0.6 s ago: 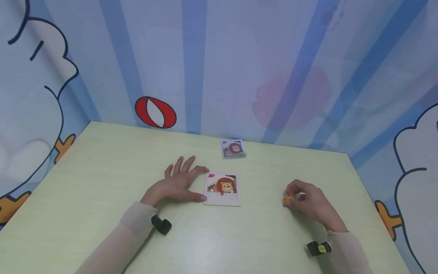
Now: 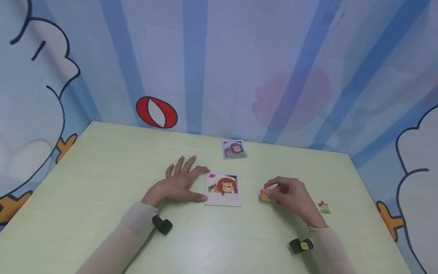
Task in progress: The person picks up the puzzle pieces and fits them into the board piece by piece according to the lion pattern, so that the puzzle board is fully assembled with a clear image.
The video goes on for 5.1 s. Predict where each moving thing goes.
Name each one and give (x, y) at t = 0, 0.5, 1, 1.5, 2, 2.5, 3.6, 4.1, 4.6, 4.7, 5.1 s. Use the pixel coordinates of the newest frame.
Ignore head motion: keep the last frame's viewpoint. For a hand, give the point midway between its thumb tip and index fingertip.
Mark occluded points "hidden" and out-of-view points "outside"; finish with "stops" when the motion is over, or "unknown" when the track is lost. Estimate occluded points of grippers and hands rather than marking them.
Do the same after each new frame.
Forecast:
orange lion cub puzzle piece: (265, 195) (245, 194) (233, 192) (218, 194) (213, 195) stops
right hand: (261, 186) (243, 184) (233, 183) (219, 185) (213, 188) (213, 188) (214, 187) (238, 184) (272, 184) (278, 185) (297, 194)

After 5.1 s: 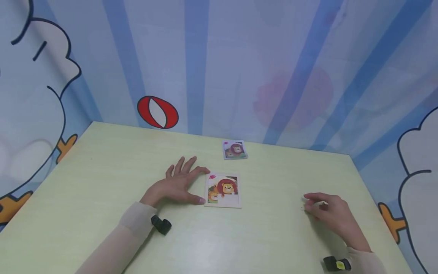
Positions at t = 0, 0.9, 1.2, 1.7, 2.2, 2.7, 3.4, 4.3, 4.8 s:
yellow-green puzzle piece with lion body: (305, 207) (301, 207) (285, 203) (258, 199) (235, 200) (224, 199) stops
right hand: (297, 196) (298, 201) (282, 196) (257, 192) (237, 192) (225, 191) stops

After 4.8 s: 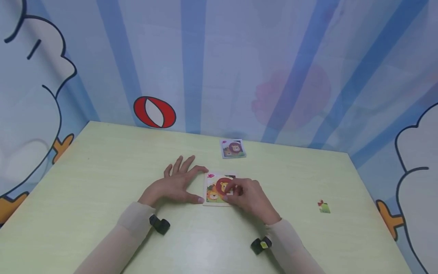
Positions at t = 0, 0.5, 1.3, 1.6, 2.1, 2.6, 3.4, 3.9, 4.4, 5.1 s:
right hand: (224, 191) (228, 188) (253, 181) (264, 181) (278, 180) (290, 181) (306, 185) (316, 195) (315, 198) (313, 198)

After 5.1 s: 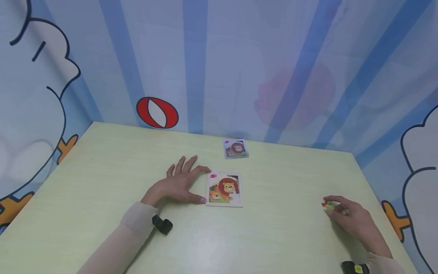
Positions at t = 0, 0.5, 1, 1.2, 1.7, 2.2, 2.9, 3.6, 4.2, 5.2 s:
green and red corner puzzle piece: (328, 206) (329, 207) (326, 203) (324, 199) (313, 197) (297, 197) (283, 196) (268, 198) (255, 197) (241, 198)
right hand: (317, 199) (318, 199) (319, 193) (316, 189) (306, 188) (291, 188) (278, 189) (264, 189) (252, 189) (239, 189)

